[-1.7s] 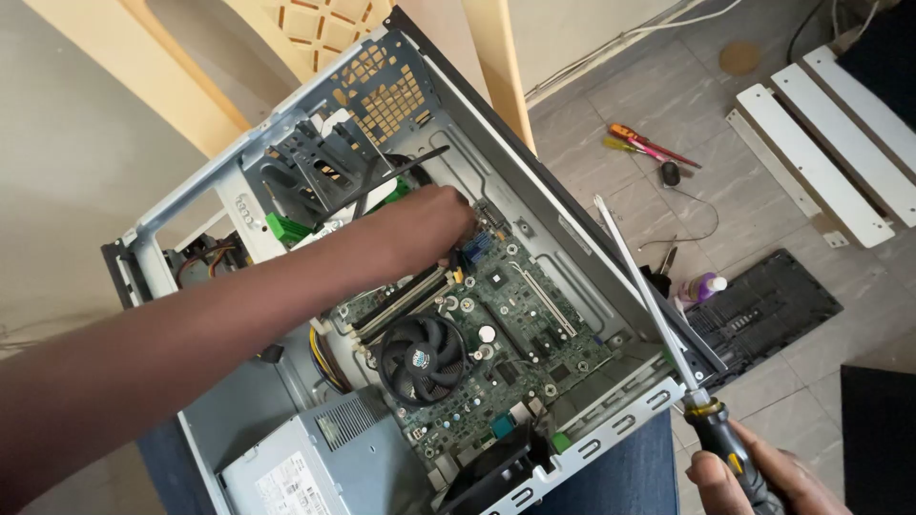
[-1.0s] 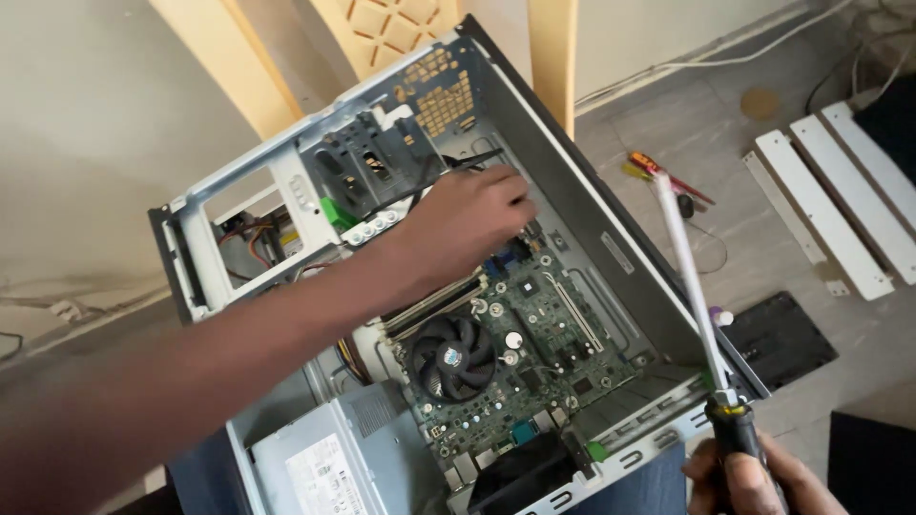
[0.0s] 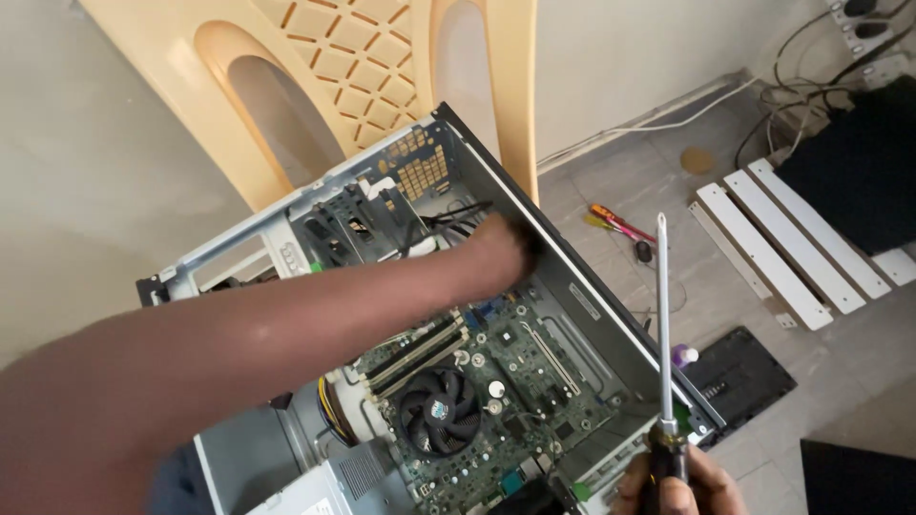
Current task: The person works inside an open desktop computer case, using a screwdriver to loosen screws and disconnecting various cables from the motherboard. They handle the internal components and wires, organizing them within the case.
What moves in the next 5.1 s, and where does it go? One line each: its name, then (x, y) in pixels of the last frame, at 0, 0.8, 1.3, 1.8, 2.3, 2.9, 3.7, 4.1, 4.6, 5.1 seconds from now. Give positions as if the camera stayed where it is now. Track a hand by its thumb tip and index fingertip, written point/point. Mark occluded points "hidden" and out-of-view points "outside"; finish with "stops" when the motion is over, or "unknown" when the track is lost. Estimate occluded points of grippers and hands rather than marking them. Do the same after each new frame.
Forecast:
black and yellow screwdriver: (667, 408) (658, 412) (644, 423) (657, 451) (668, 477) (662, 489) (659, 498) (659, 495) (649, 488) (652, 489)
black cable with yellow connector: (489, 255) (497, 283) (490, 281) (497, 280) (513, 290) (508, 293) (508, 299) (506, 296) (504, 301) (508, 303)
left hand: (506, 267)/(517, 259) (480, 266)/(484, 273) (487, 299)/(471, 283) (482, 290)/(487, 290) (507, 282)/(508, 282) (505, 293)/(504, 284) (510, 309)/(499, 289) (496, 309)/(498, 298) stops
right hand: (674, 483)/(659, 441) (670, 489)/(650, 441) (661, 493)/(626, 467) outside/(636, 436) outside/(688, 501) outside/(684, 512) outside outside outside outside

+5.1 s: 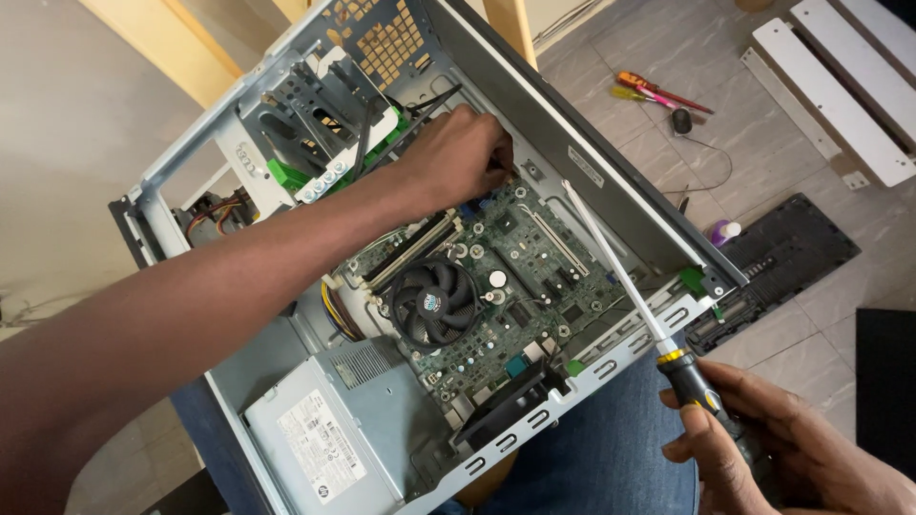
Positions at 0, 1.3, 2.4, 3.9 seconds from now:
black and yellow screwdriver: (666, 345) (663, 348) (653, 333) (686, 284)
left hand: (503, 181)/(497, 177) (507, 173)/(509, 178) (517, 179)/(528, 177) (513, 168)/(501, 175)
right hand: (682, 394)/(688, 371) (694, 411)/(688, 369) (683, 392)/(680, 357) (717, 355)/(716, 315)

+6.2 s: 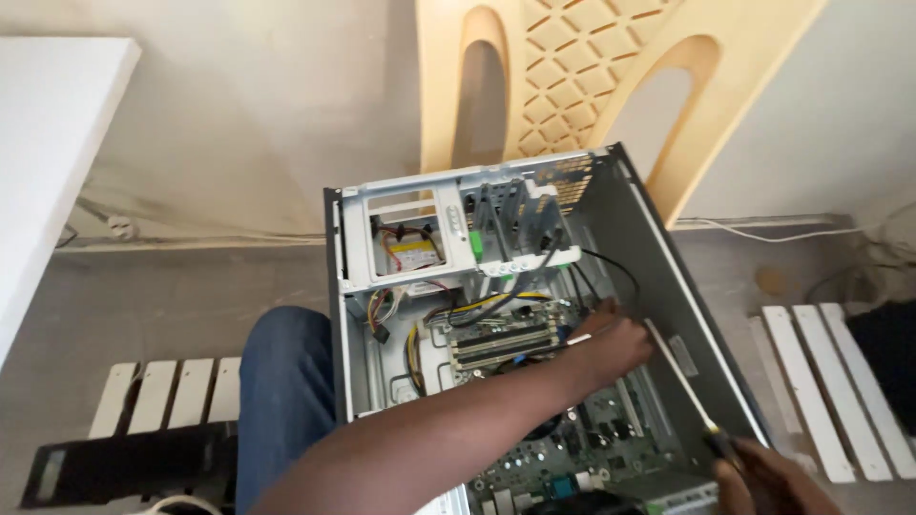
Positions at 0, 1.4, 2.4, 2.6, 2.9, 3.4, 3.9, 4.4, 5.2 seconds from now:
long black cable with light blue connector: (631, 279) (643, 294) (746, 313) stops
short black cable with dark blue plug: (577, 290) (577, 290) (577, 290) (577, 264) (574, 280) (570, 304) (568, 266) (562, 274) (560, 273)
left hand: (626, 355)/(618, 371) (586, 351)/(571, 357) (567, 296)/(579, 313) (577, 297)/(589, 311) (615, 296)/(607, 300) (589, 288)/(583, 287) (588, 312)/(594, 317) (547, 315)/(584, 315) (551, 317)/(575, 315)

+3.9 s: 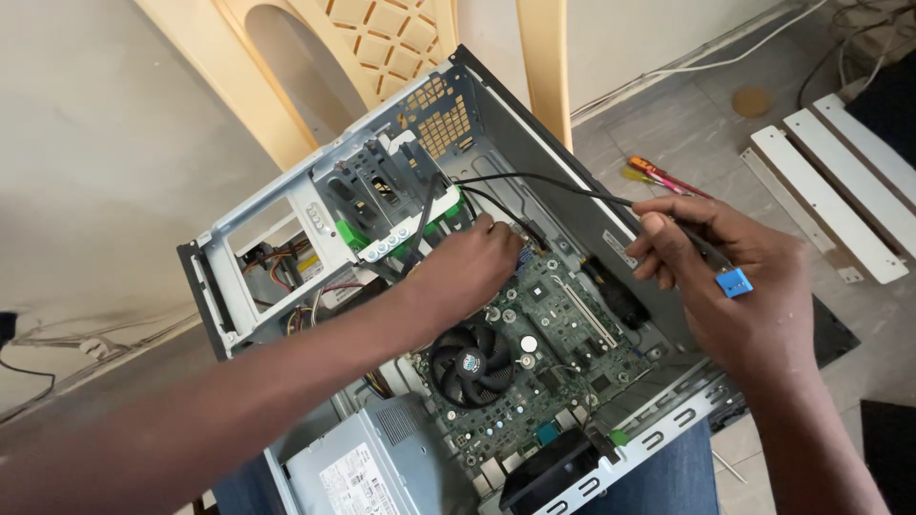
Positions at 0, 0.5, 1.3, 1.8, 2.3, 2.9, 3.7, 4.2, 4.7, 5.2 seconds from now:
long black cable with light blue connector: (608, 197) (613, 199) (610, 202) (592, 207) (581, 207) (581, 207) (598, 212) (599, 207) (562, 199) (545, 199)
short black cable with dark blue plug: (472, 207) (471, 219) (470, 218) (484, 245) (509, 244) (513, 253) (524, 186) (493, 209) (463, 232) (475, 225)
left hand: (492, 252)/(501, 254) (458, 272)/(493, 256) (468, 271)/(490, 258) (477, 273)/(487, 271) (471, 254)/(500, 237) (498, 252)/(510, 251) (511, 198)/(523, 192) (485, 258)/(488, 235) (460, 280)/(491, 255) (429, 300)/(436, 318)
right hand: (651, 222)/(636, 214) (647, 226)/(634, 214) (645, 228)/(630, 215) (633, 227)/(621, 218) (631, 226)/(620, 219) (625, 223)/(615, 219) (631, 228)/(622, 218) (633, 227)/(622, 219) (620, 262)/(580, 234) (584, 303)/(579, 290)

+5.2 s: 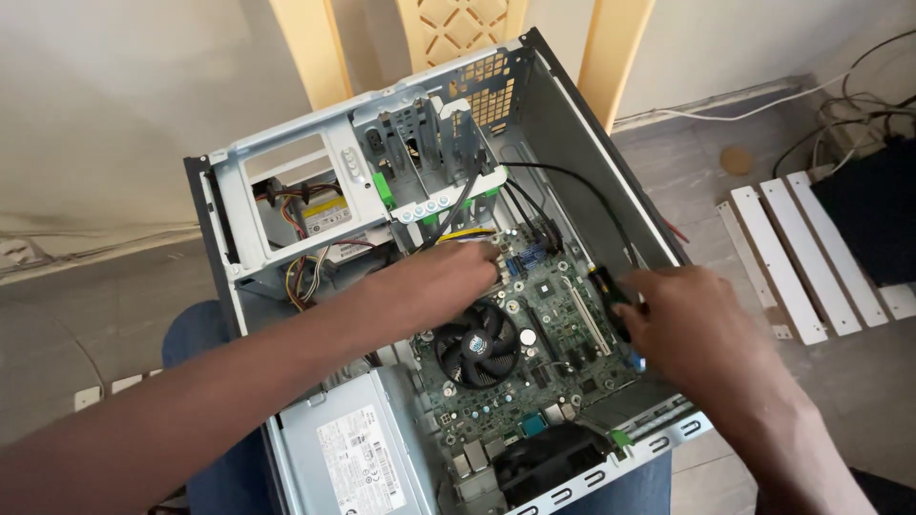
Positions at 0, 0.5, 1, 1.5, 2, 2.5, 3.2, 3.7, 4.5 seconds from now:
long black cable with light blue connector: (604, 203) (597, 210) (604, 218) (606, 220) (600, 222) (596, 236) stops
short black cable with dark blue plug: (521, 213) (507, 196) (528, 199) (536, 186) (529, 188) (566, 176) (508, 148) (530, 181) (513, 273)
left hand: (456, 278)/(461, 297) (524, 237)/(542, 236) (523, 200)/(534, 201) (527, 170)/(538, 182) (524, 172)/(533, 182) (563, 167)/(562, 172) (505, 122)/(518, 129) (539, 167)/(544, 178) (522, 280)/(516, 272)
right hand: (622, 310)/(614, 297) (604, 308)/(598, 295) (603, 312)/(592, 293) (604, 316)/(593, 298) (603, 325)/(594, 313) (606, 347)/(594, 334) (609, 353)/(596, 330) (609, 352)/(594, 339) (610, 349)/(600, 341)

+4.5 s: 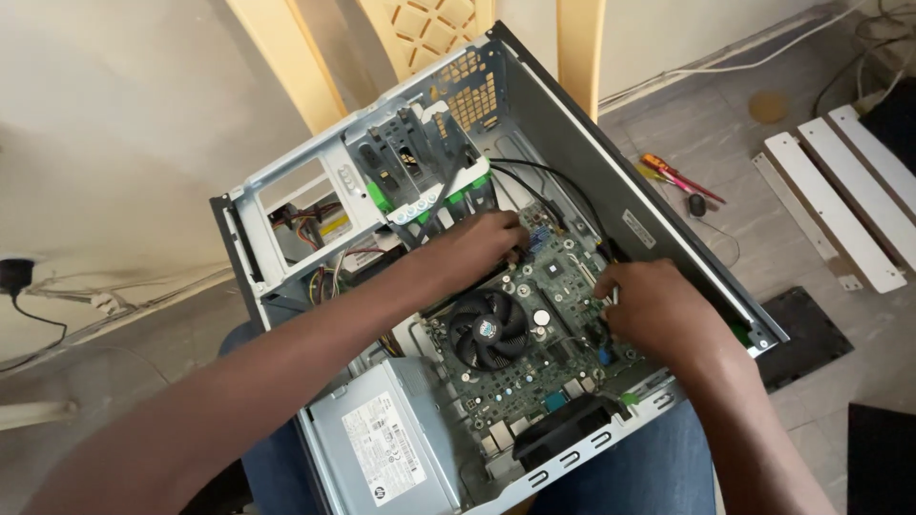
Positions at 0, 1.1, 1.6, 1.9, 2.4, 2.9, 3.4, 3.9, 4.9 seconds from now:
long black cable with light blue connector: (584, 197) (575, 195) (577, 194) (584, 199) (588, 197) (586, 195) (573, 187) (560, 186) (589, 178)
short black cable with dark blue plug: (512, 253) (511, 245) (513, 250) (516, 248) (515, 245) (520, 245) (502, 207) (503, 224) (503, 224)
left hand: (524, 260)/(518, 253) (526, 252)/(529, 253) (519, 244)/(523, 251) (532, 256)/(528, 254) (525, 237)/(535, 250) (534, 248)/(535, 254) (495, 256)/(517, 260) (448, 372)/(465, 351) (483, 365)/(500, 331)
right hand: (614, 313)/(606, 307) (607, 311)/(597, 303) (609, 312)/(599, 302) (615, 314)/(600, 302) (624, 319)/(601, 304) (620, 317)/(603, 300) (627, 317)/(611, 299) (606, 285)/(593, 273) (620, 257)/(619, 240)

